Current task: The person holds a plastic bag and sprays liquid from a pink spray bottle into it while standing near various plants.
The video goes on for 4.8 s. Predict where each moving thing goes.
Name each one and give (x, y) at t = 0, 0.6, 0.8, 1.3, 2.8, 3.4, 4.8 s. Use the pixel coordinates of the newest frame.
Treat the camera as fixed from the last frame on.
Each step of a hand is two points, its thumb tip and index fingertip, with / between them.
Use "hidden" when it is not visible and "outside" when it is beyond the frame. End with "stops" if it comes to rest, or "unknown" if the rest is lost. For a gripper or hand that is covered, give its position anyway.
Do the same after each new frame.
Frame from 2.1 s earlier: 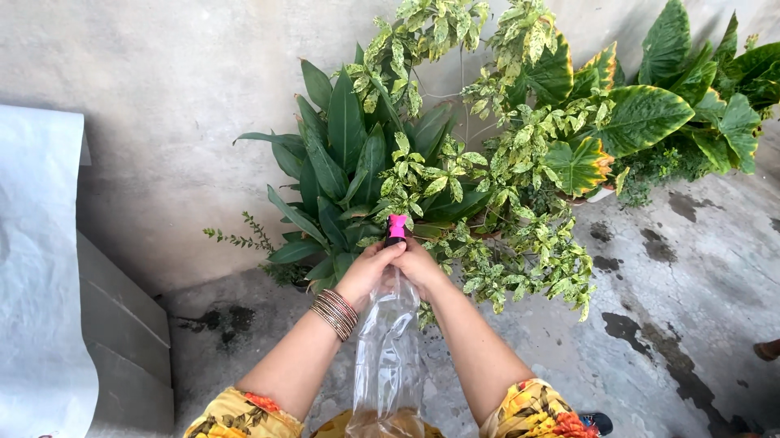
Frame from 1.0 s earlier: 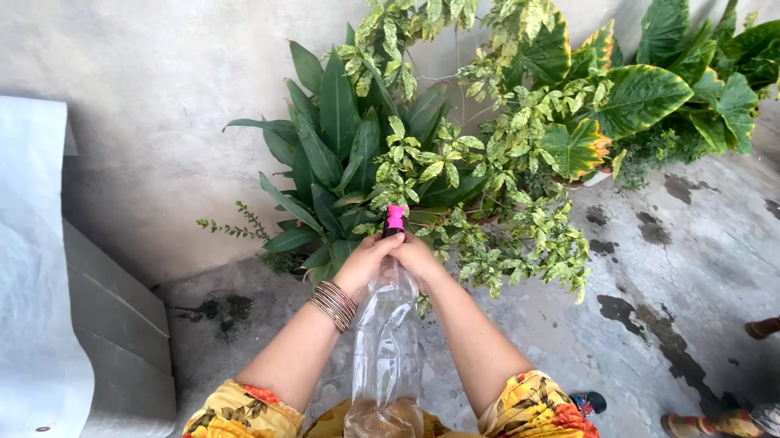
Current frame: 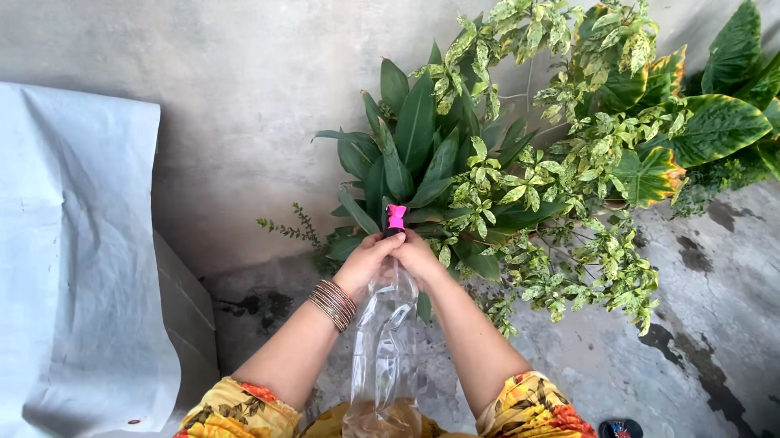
clear plastic spray bottle with pink nozzle: (386, 326) (372, 320) (367, 320) (363, 321) (378, 331) (383, 339) (404, 367)
left hand: (400, 235)/(405, 239) (387, 229)/(388, 230) (383, 229)/(384, 232) (382, 230)/(388, 233) (410, 245)/(419, 251) (417, 252)/(424, 256) (448, 285)/(455, 288)
right hand: (384, 243)/(383, 237) (375, 237)/(371, 231) (370, 238)/(368, 233) (371, 236)/(369, 235) (400, 248)/(407, 240) (404, 256)/(407, 250) (431, 285)/(436, 274)

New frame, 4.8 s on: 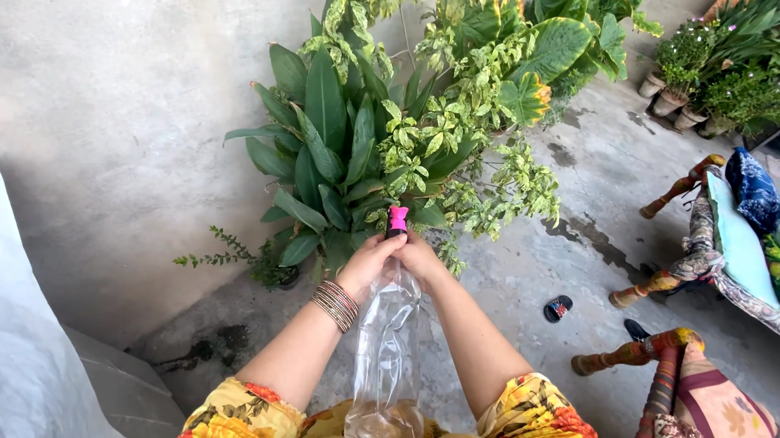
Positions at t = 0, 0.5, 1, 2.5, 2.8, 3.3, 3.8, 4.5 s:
clear plastic spray bottle with pink nozzle: (388, 326) (391, 335) (392, 339) (441, 336) (439, 333) (429, 332) (412, 328) (383, 311)
left hand: (401, 236)/(408, 239) (405, 245)/(403, 246) (403, 250)/(407, 252) (435, 248)/(432, 251) (428, 245)/(423, 247) (417, 244)/(416, 248) (399, 241)/(396, 242) (378, 221)/(379, 221)
right hand: (385, 245)/(385, 235) (389, 253)/(386, 248) (387, 258)/(383, 253) (415, 260)/(411, 249) (410, 258)/(402, 255) (398, 256)/(391, 256) (384, 253)/(380, 244) (362, 233)/(359, 228)

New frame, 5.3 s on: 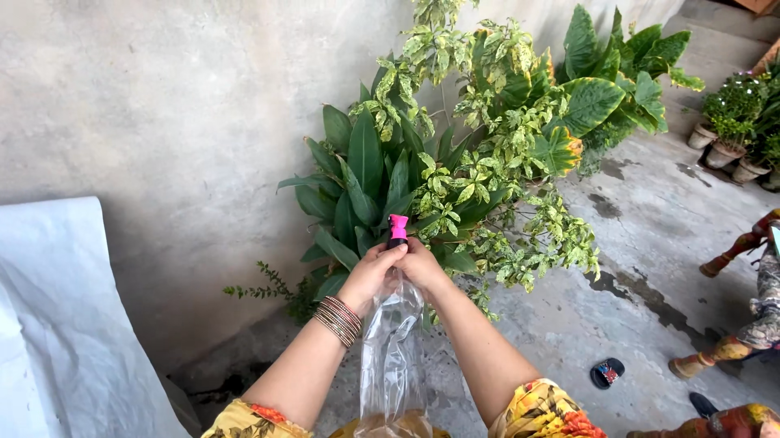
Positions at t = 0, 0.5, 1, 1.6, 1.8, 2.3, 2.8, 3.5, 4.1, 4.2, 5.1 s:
clear plastic spray bottle with pink nozzle: (391, 333) (385, 334) (385, 337) (389, 343) (396, 339) (440, 311) (467, 294) (486, 294) stops
left hand: (402, 246)/(406, 246) (393, 246)/(395, 248) (392, 249)/(398, 253) (396, 252)/(398, 252) (407, 250)/(407, 249) (450, 227)/(446, 229) (474, 213)/(469, 218) (496, 213)/(485, 217) stops
right hand: (388, 255)/(390, 244) (381, 255)/(381, 248) (379, 257)/(380, 250) (384, 260)/(384, 253) (394, 258)/(392, 248) (428, 236)/(422, 230) (450, 226)/(443, 221) (471, 226)/(465, 220) (473, 225)/(465, 221) (473, 225)/(467, 222) (477, 228)/(472, 223)

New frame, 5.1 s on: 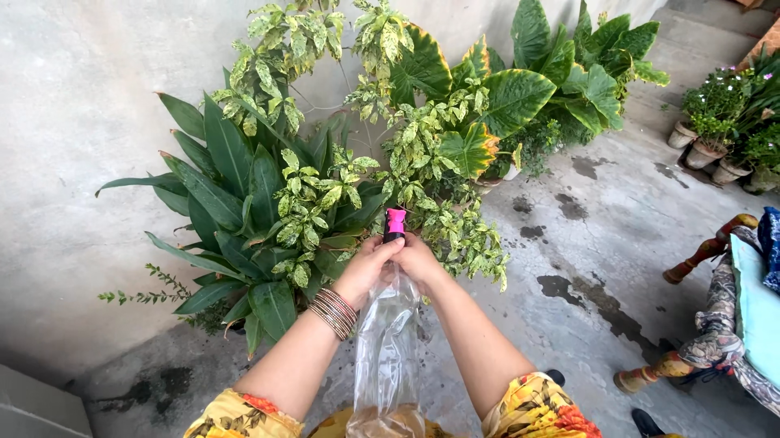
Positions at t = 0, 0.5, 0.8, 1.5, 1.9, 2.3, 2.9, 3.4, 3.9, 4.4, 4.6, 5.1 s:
clear plastic spray bottle with pink nozzle: (388, 328) (386, 333) (378, 335) (368, 344) (375, 339) (411, 316) (469, 287) (483, 288) (479, 290) (463, 286) (455, 282) (442, 275)
left hand: (398, 240)/(397, 240) (399, 245)/(399, 245) (395, 247)/(398, 246) (385, 253)/(390, 250) (394, 249)/(397, 247) (424, 231)/(422, 229) (478, 204)/(470, 206) (492, 206)/(480, 208) (488, 210)/(479, 212) (472, 206)/(462, 209) (463, 202)/(449, 203) (451, 193)/(435, 195)
right hand: (384, 247)/(384, 240) (384, 254)/(382, 246) (380, 255)/(380, 247) (373, 258)/(376, 248) (381, 256)/(380, 248) (407, 239)/(405, 230) (453, 217)/(446, 209) (466, 218)/(458, 212) (465, 222)/(458, 217) (449, 218)/(442, 212) (442, 212)/(436, 205) (430, 207)/(424, 200)

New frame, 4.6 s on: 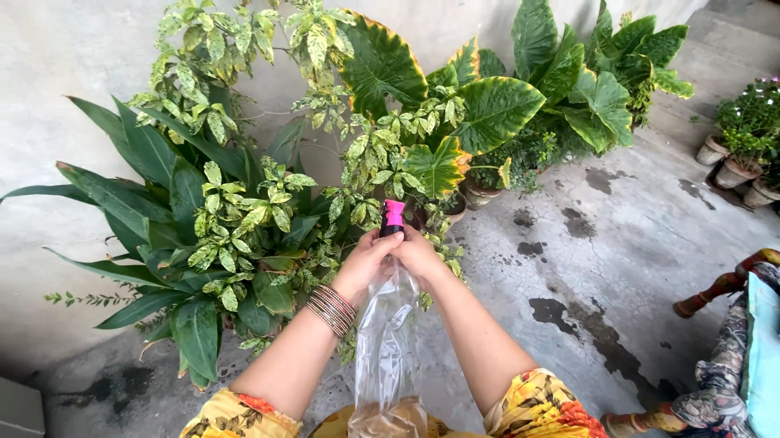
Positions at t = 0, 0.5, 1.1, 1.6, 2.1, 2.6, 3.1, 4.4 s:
clear plastic spray bottle with pink nozzle: (389, 322) (376, 313) (395, 305) (459, 285) (492, 277) (504, 278) (504, 278) (463, 266)
left hand: (397, 235)/(393, 232) (383, 225)/(377, 221) (406, 220)/(402, 218) (471, 204)/(459, 203) (500, 198)/(482, 197) (513, 200)/(495, 200) (512, 200)/(495, 199) (468, 190)/(456, 191)
right hand: (383, 242)/(381, 231) (372, 235)/(369, 225) (391, 229)/(390, 220) (448, 215)/(440, 206) (472, 211)/(462, 205) (484, 210)/(477, 203) (481, 213)/(473, 209) (445, 202)/(438, 196)

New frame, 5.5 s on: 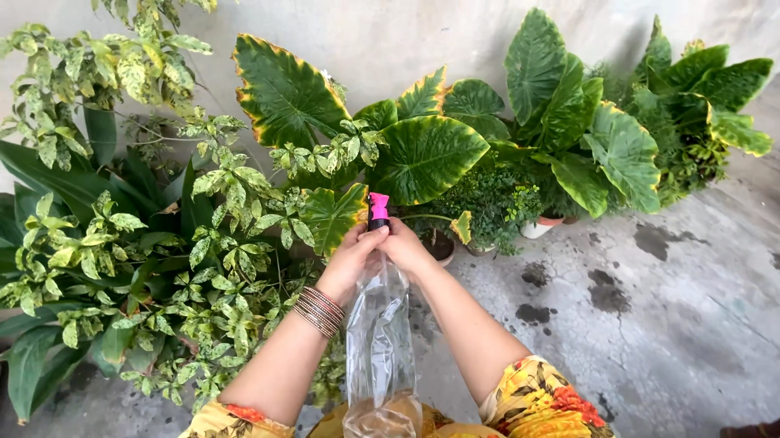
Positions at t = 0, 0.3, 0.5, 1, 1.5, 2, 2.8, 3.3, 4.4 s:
clear plastic spray bottle with pink nozzle: (379, 316) (397, 311) (403, 311) (422, 316) (437, 313) (432, 309) (402, 290) (393, 287) (425, 285)
left hand: (381, 230)/(383, 225) (396, 223)/(396, 220) (403, 224)/(399, 222) (423, 228)/(411, 222) (440, 228)/(432, 222) (441, 227)/(433, 222) (409, 206)/(413, 208) (403, 208)/(410, 210) (434, 211)/(432, 208)
right hand: (371, 236)/(371, 226) (380, 231)/(375, 222) (386, 232)/(380, 223) (402, 236)/(399, 228) (419, 235)/(415, 228) (422, 236)/(419, 227) (404, 214)/(404, 208) (401, 218)/(404, 210) (425, 220)/(424, 210)

